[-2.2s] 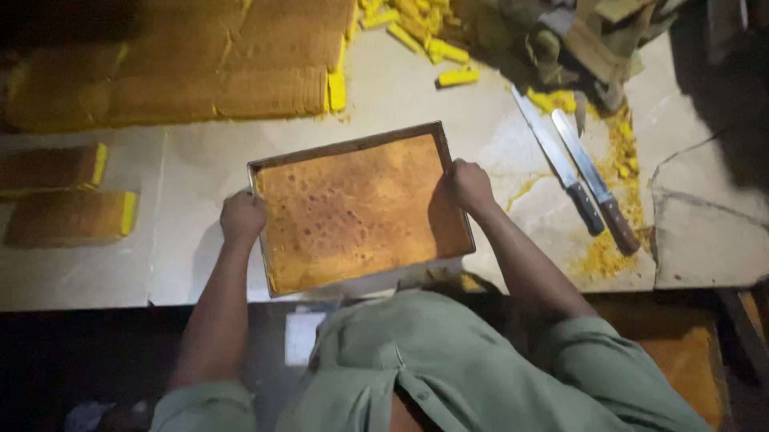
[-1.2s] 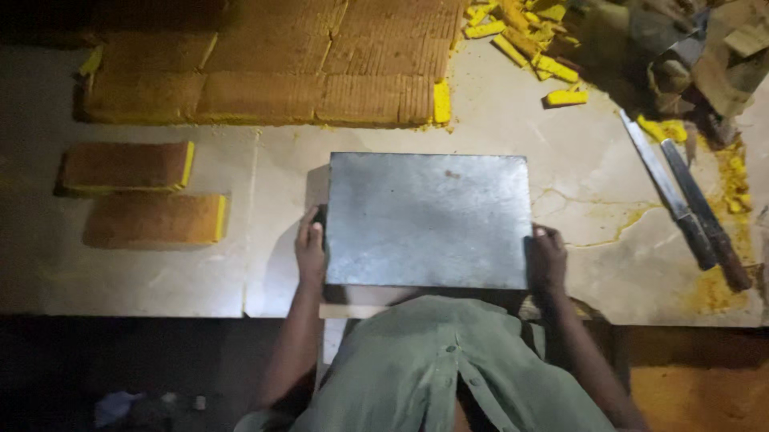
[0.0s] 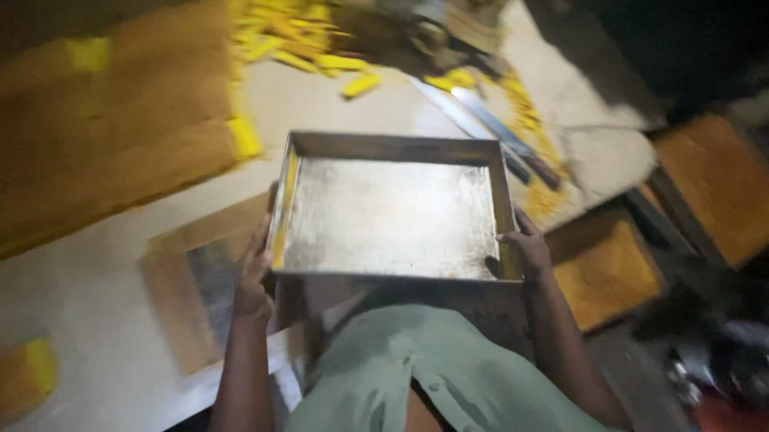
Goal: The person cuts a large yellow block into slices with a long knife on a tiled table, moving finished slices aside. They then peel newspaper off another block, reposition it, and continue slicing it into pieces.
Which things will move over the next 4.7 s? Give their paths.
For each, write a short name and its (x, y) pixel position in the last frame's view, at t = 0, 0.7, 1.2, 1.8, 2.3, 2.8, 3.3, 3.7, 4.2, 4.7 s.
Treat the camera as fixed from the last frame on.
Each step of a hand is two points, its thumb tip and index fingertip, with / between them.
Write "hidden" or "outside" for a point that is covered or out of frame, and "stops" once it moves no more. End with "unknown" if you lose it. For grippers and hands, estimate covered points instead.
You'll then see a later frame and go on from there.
rectangular metal baking tray: (394, 210) (613, 116) (542, 158) hidden hidden hidden hidden hidden hidden (446, 211)
greasy newspaper sheet: (210, 288) (210, 288) (210, 288) (242, 253) (275, 256) (284, 260) (276, 257) (289, 251) (274, 254) (252, 248)
left hand: (270, 250)/(268, 216) (415, 268)/(412, 243) (264, 272)/(254, 254) (184, 245)/(183, 245) (189, 350)/(186, 352) (199, 361)/(199, 367) (202, 360)/(197, 367) (212, 362)/(204, 367) (223, 342)/(212, 338) (270, 279)/(248, 263)
right hand: (503, 234)/(505, 202) (618, 181)/(657, 170) (534, 179)/(559, 160) (363, 204)/(376, 208) (400, 216)/(400, 206) (385, 238)/(383, 225) (384, 242)/(384, 232) (384, 245)/(387, 236) (337, 264)/(331, 249) (317, 238)/(312, 236)

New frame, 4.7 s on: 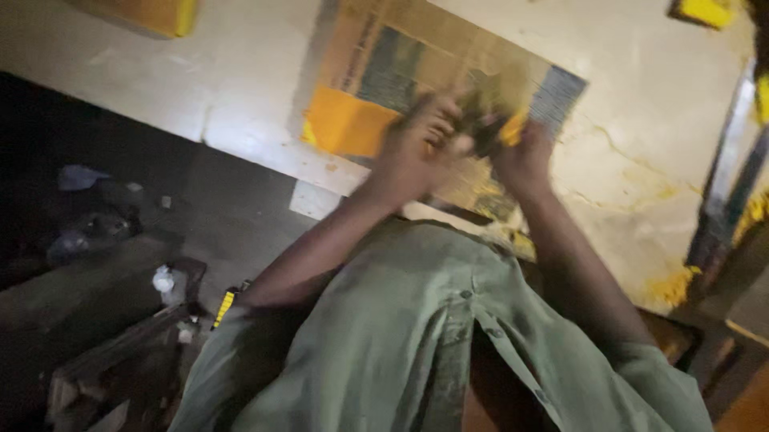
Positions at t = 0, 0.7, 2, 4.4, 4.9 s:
greasy newspaper sheet: (451, 84) (462, 90) (414, 264) (449, 37) hidden
left hand: (454, 141)/(453, 105) (432, 179)/(430, 164) (393, 248)/(399, 237) (447, 44)/(431, 27) unknown
right hand: (500, 132)/(496, 124) (686, 146)/(686, 142) (456, 299)/(460, 296) (655, 45)/(667, 36) (576, 126)/(576, 124)

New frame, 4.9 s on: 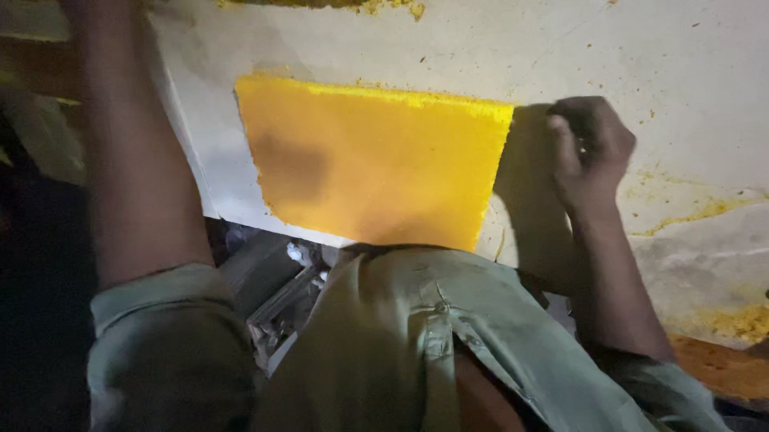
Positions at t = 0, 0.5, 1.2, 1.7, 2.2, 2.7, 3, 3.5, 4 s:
large yellow cake block: (375, 162) (375, 162) (375, 162) (375, 162) (375, 162) (397, 130) (351, 166) (368, 162) (368, 162)
right hand: (560, 121)/(563, 117) (552, 186)/(564, 166) (496, 244)/(501, 246) (695, 261)/(747, 250) (509, 221)/(526, 200) (572, 160)/(558, 175) (555, 226)/(520, 228) (527, 293)/(532, 279) (497, 217)/(509, 210)

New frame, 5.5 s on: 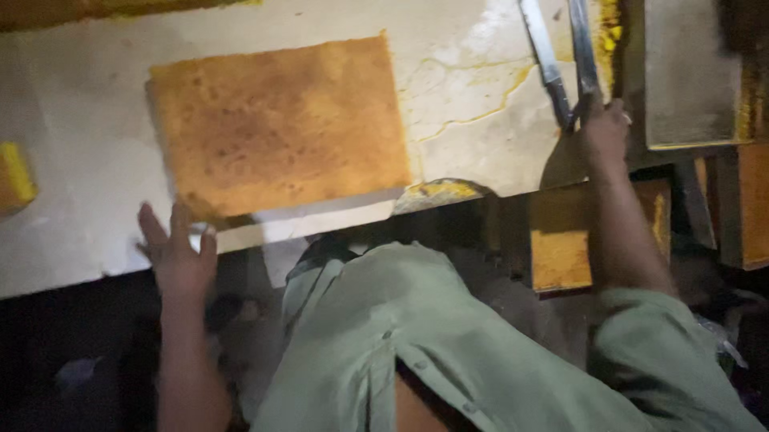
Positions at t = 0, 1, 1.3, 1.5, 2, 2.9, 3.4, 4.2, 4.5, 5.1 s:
long knife with brown handle: (585, 60) (299, 103) (299, 106) (297, 107) (297, 101) (302, 147) (256, 117) (247, 102) (253, 151) (291, 182)
left hand: (213, 235)/(179, 206) (243, 222)/(191, 159) (272, 219)/(245, 155) (296, 201)/(281, 156) (299, 203)/(281, 149) (265, 217)/(240, 165) (234, 223)/(215, 179) (243, 211)/(222, 167) (239, 209)/(215, 164) (241, 210)/(212, 164)
right hand: (587, 102)/(601, 81) (303, 162)/(309, 143) (298, 163)/(310, 142) (285, 161)/(310, 139) (281, 141)/(300, 123) (301, 206)/(310, 174) (258, 174)/(269, 142) (239, 152)/(249, 134) (258, 207)/(259, 169) (297, 245)/(306, 218)

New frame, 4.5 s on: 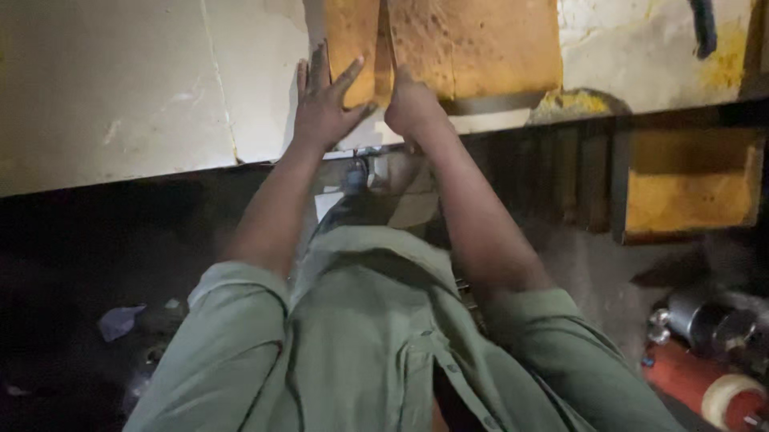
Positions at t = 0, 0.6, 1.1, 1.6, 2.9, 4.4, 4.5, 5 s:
large yellow cake block: (442, 46) (442, 46) (442, 46) (442, 46) (439, 20) (653, 30) stops
long knife with brown handle: (393, 48) (426, 84) outside outside (529, 154) (488, 164) (488, 170) (467, 95)
narrow yellow cake slab: hidden hidden hidden hidden (335, 21) (393, 41) (396, 37) (394, 97)
left hand: (375, 107)/(362, 53) (375, 110)/(356, 55) (391, 127)/(379, 52) (476, 100)/(482, 39) (341, 41)/outside (453, 77)/(457, 9) (457, 72)/outside (465, 95)/(466, 42)
right hand: (395, 106)/(399, 67) (427, 151)/(441, 122) (493, 54)/(505, 26) (480, 45)/(498, 18) (503, 206)/(516, 192) (502, 205)/(506, 200) (512, 210)/(514, 202) (472, 153)/(482, 139)

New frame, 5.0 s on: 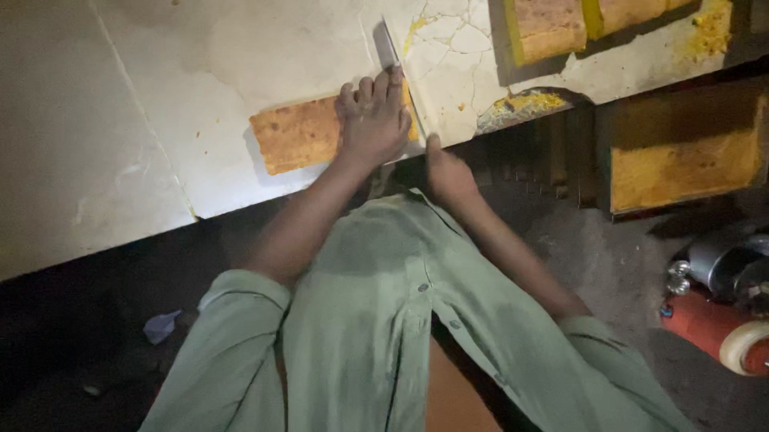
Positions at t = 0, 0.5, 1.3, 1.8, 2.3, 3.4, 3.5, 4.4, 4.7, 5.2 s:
long knife with brown handle: (412, 106) (432, 169) (476, 148) (418, 118) (354, 9) (409, 110) (393, 153) (463, 82) (437, 122) (408, 65)
narrow yellow cake slab: (330, 128) (333, 133) (329, 125) (334, 63) (336, 61) (296, 31) (260, 17) (347, 107) (347, 125) (342, 126)
left hand: (405, 111)/(393, 61) (408, 116)/(394, 69) (411, 138)/(425, 105) (336, 33)/outside (331, 132)/(320, 89) (337, 104)/(340, 93) (285, 110)/(279, 86) (394, 135)/(381, 59) (391, 152)/(383, 80) (411, 94)/(399, 67)
right hand: (426, 166)/(435, 149) (448, 221)/(452, 212) (470, 206)/(481, 196) (427, 185)/(439, 155) (363, 59)/(367, 13) (433, 173)/(443, 161) (430, 194)/(440, 170) (463, 136)/(469, 120) (459, 190)/(460, 170) (431, 135)/(436, 107)

